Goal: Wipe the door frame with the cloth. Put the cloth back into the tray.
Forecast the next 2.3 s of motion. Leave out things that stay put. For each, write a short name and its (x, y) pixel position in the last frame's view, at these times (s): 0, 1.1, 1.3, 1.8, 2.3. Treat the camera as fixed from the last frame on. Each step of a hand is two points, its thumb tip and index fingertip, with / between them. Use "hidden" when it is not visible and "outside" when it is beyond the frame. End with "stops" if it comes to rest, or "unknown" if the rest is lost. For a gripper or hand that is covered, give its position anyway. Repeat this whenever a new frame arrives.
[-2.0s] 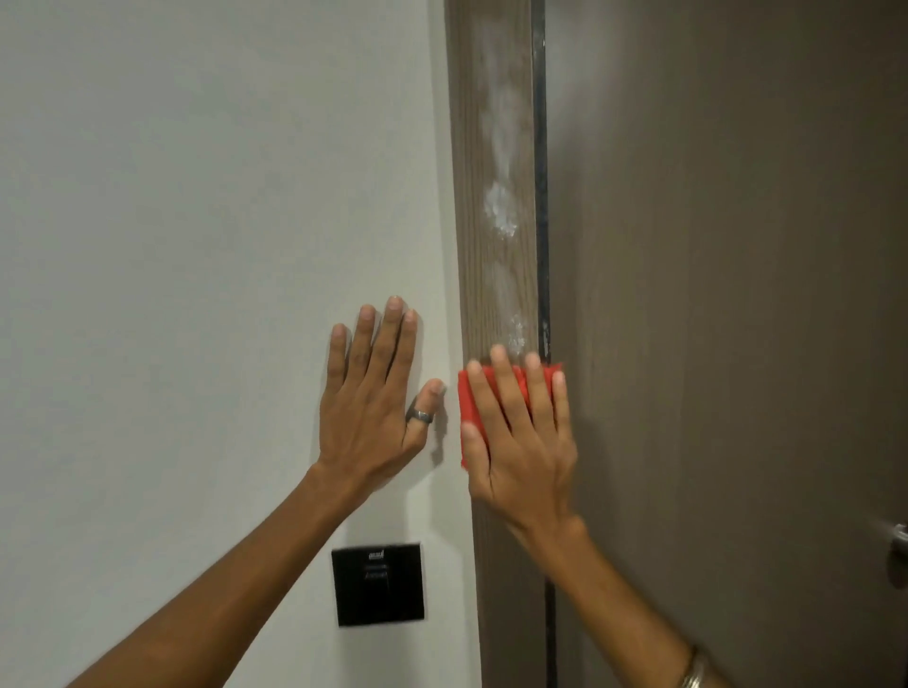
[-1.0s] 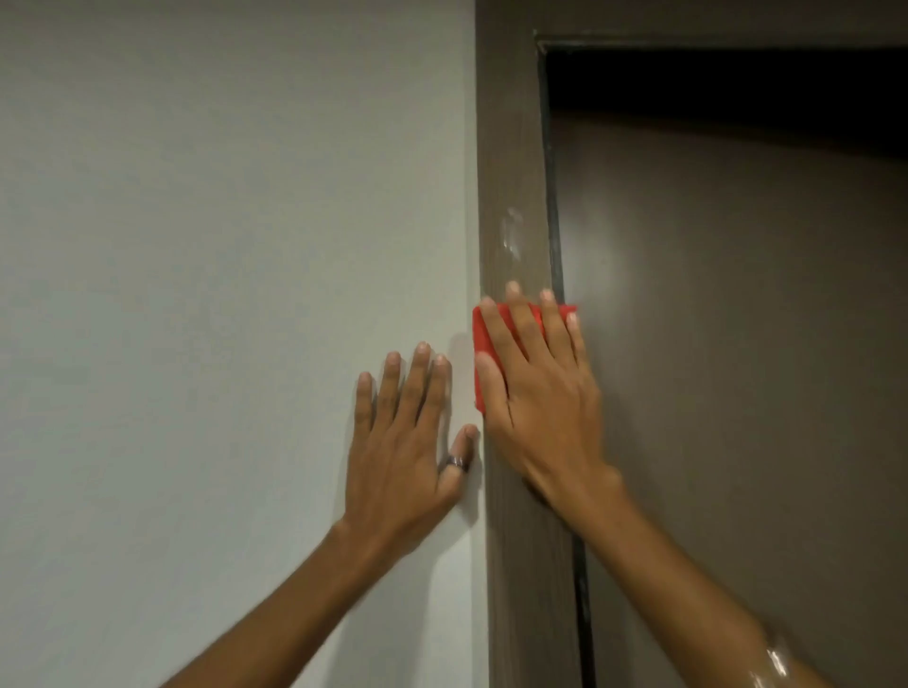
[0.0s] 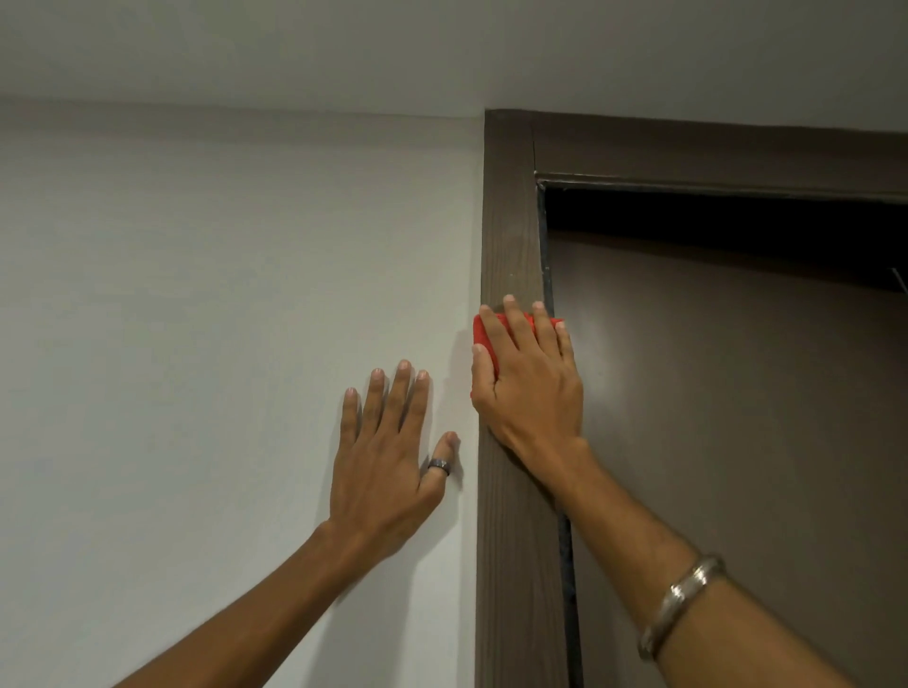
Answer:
red cloth: (519, 356) (520, 497) (529, 661) outside hidden
left hand: (448, 438)/(417, 372) (428, 625)/(404, 540) outside/(378, 668) outside unknown
right hand: (482, 348)/(492, 308) (471, 522)/(493, 442) outside/(500, 588) outside unknown

